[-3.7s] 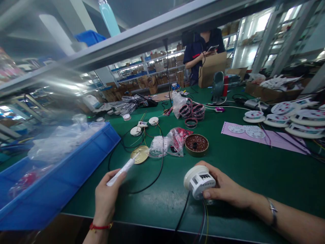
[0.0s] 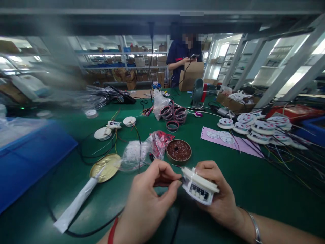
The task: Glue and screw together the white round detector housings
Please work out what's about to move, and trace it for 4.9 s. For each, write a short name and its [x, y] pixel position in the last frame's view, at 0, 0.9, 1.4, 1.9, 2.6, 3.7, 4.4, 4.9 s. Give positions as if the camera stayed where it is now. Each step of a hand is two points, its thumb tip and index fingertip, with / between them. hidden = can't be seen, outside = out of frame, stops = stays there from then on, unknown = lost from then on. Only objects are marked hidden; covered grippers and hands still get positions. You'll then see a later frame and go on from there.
white round detector housing with wires: [200, 186] [202, 182] [207, 184] [208, 167] [190, 171] stops
left hand: [176, 182]/[174, 180] [174, 184]/[185, 180] [183, 197]/[197, 188] [141, 150]/[148, 145] [167, 165]/[165, 166] [179, 176]/[180, 176] [176, 173]/[179, 167] [143, 158]/[150, 156]
right hand: [192, 192]/[197, 176] [197, 181]/[200, 175] [199, 188]/[204, 173] [217, 166]/[197, 159] [191, 167]/[184, 163] [185, 176]/[184, 167] [187, 170]/[184, 163] [188, 171]/[184, 164]

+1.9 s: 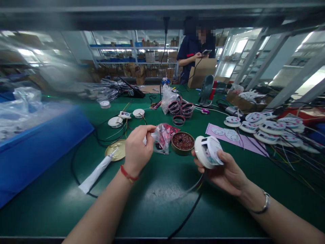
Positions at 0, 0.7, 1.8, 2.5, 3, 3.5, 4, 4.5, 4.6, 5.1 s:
white round detector housing with wires: [209, 152] [192, 158] stops
left hand: [151, 134]/[157, 131] [171, 153]/[170, 154] [182, 161]/[183, 161] [179, 158]/[183, 153] [151, 143]/[157, 143] [159, 142]/[161, 143] [159, 141]/[159, 143] [161, 143]/[163, 145] [161, 143]/[162, 144] [162, 141]/[164, 141]
right hand: [217, 150]/[199, 146] [194, 154]/[188, 151] [187, 161]/[187, 155] [190, 157]/[188, 151] [191, 157]/[187, 152] [188, 160]/[186, 154] [188, 159]/[186, 155] stops

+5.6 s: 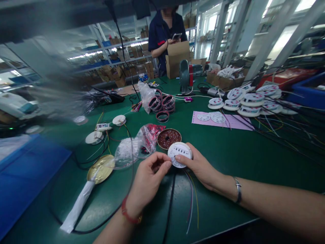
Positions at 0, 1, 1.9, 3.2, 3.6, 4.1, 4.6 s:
left hand: [171, 162]/[171, 163] [175, 160]/[170, 159] [144, 150]/[147, 150] [166, 161]/[169, 159] [174, 165]/[177, 163] [179, 165]/[177, 164] [178, 163]/[178, 164]

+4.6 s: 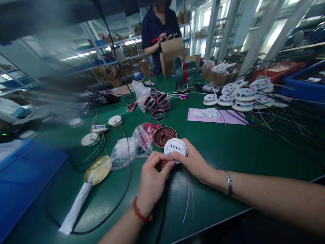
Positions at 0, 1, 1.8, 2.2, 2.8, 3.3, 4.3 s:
left hand: [173, 161]/[173, 161] [151, 153]/[148, 152] [140, 147]/[139, 149] [148, 149]/[150, 146] [175, 157]/[175, 156] [178, 159]/[178, 158] [173, 156]/[163, 156]

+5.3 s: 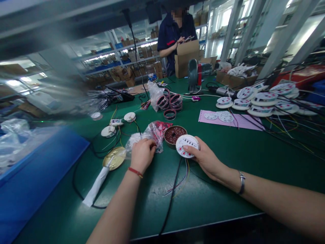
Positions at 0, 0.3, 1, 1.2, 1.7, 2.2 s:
left hand: [154, 146]/[155, 147] [150, 146]/[152, 146] [149, 142]/[150, 143] [155, 141]/[155, 142] [189, 155]/[190, 154] [191, 156]/[193, 156]

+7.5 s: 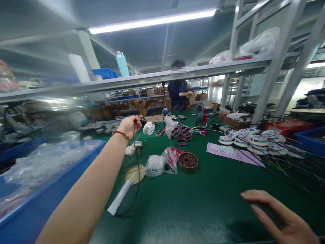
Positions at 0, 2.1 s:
white round detector housing with wires: [149, 128] [212, 163]
right hand: [257, 207]/[251, 194] [212, 153]/[204, 159]

